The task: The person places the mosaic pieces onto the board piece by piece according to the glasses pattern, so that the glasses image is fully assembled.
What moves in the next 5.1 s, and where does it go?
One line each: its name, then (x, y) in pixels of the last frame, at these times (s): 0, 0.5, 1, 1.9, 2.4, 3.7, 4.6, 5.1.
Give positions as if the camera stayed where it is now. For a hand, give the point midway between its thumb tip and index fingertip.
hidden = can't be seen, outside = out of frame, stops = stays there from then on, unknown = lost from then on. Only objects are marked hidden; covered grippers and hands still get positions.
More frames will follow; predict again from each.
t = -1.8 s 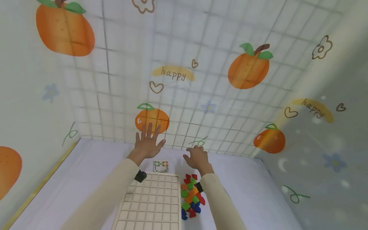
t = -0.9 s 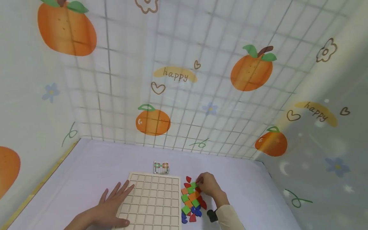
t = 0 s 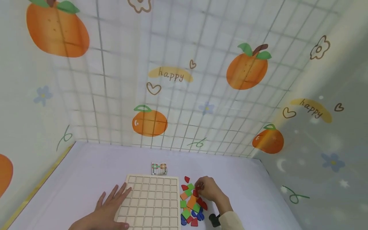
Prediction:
red quarter-circle tile: (197, 191) (192, 178) (174, 184) (173, 188) stops
light orange square tile: (184, 196) (184, 196) (184, 196) (184, 196) (184, 196) (181, 186) (167, 187) (167, 188)
right hand: (195, 189) (187, 180) (175, 184) (181, 181) (183, 185) (176, 187) (168, 186) (183, 178)

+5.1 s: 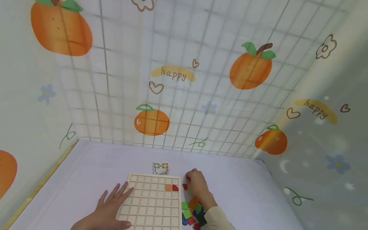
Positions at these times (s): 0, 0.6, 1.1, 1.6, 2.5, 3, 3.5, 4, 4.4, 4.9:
red quarter-circle tile: (188, 178) (187, 179) (164, 184) (161, 188) stops
green square tile: (198, 208) (198, 208) hidden hidden hidden hidden (200, 205) (196, 197) (172, 190) (193, 190)
right hand: (185, 178) (182, 180) (164, 183) (159, 186) (174, 194) (187, 205) (193, 208) (192, 200) (170, 190) (188, 192)

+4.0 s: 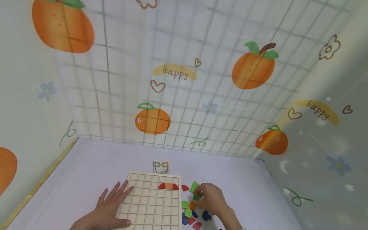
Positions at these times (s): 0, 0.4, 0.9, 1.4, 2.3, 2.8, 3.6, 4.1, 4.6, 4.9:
red quarter-circle tile: (185, 188) (185, 188) (185, 188) (185, 188) hidden hidden hidden (186, 188) (180, 189) (170, 189)
green square tile: (197, 197) (172, 189) (193, 190) stops
orange square tile: (193, 205) (193, 205) (193, 205) (192, 207) (176, 195) (160, 194) stops
right hand: (192, 200) (170, 190) (189, 191) (191, 208) (174, 197) (160, 196) (177, 187) (183, 188) (173, 189) (167, 188)

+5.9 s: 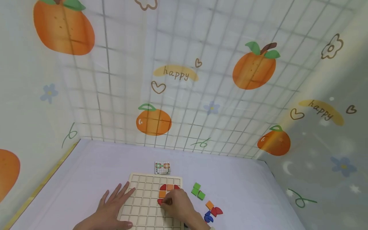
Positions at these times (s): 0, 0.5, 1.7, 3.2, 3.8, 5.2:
orange square tile: (210, 205) (210, 205) (210, 205) (211, 205) (187, 200) (168, 201)
right hand: (160, 204) (159, 202) (160, 200) (206, 206) (185, 201) (165, 202)

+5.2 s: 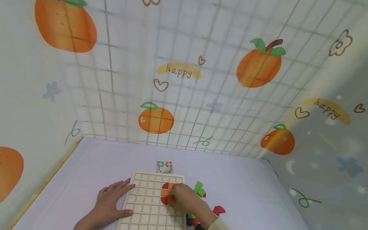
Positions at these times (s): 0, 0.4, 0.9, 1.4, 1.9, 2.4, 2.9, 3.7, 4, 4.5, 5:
green square tile: hidden hidden (194, 212) (202, 218) (210, 225) stops
red quarter-circle tile: (216, 210) (216, 210) hidden hidden hidden hidden hidden (216, 211) (213, 211) (209, 211) (203, 203)
orange square tile: hidden hidden (192, 215) (192, 215) (193, 215) (194, 219) (194, 223) stops
right hand: (167, 201) (175, 203) (189, 210) (197, 219) (191, 218) (193, 220) (196, 222) (204, 213) (216, 213) (206, 212) (198, 203)

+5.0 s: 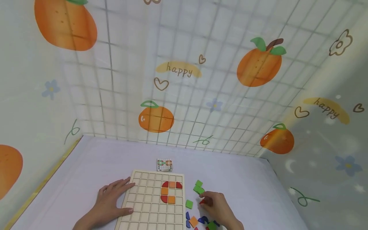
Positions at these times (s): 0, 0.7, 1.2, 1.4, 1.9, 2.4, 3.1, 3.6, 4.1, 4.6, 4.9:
red quarter-circle tile: (203, 201) (185, 194) (179, 201) (178, 204) (177, 203) (178, 201) stops
right hand: (198, 202) (183, 193) (177, 202) (176, 204) (177, 201) (177, 201) (174, 199) (178, 199) (189, 219) (190, 224) (188, 223)

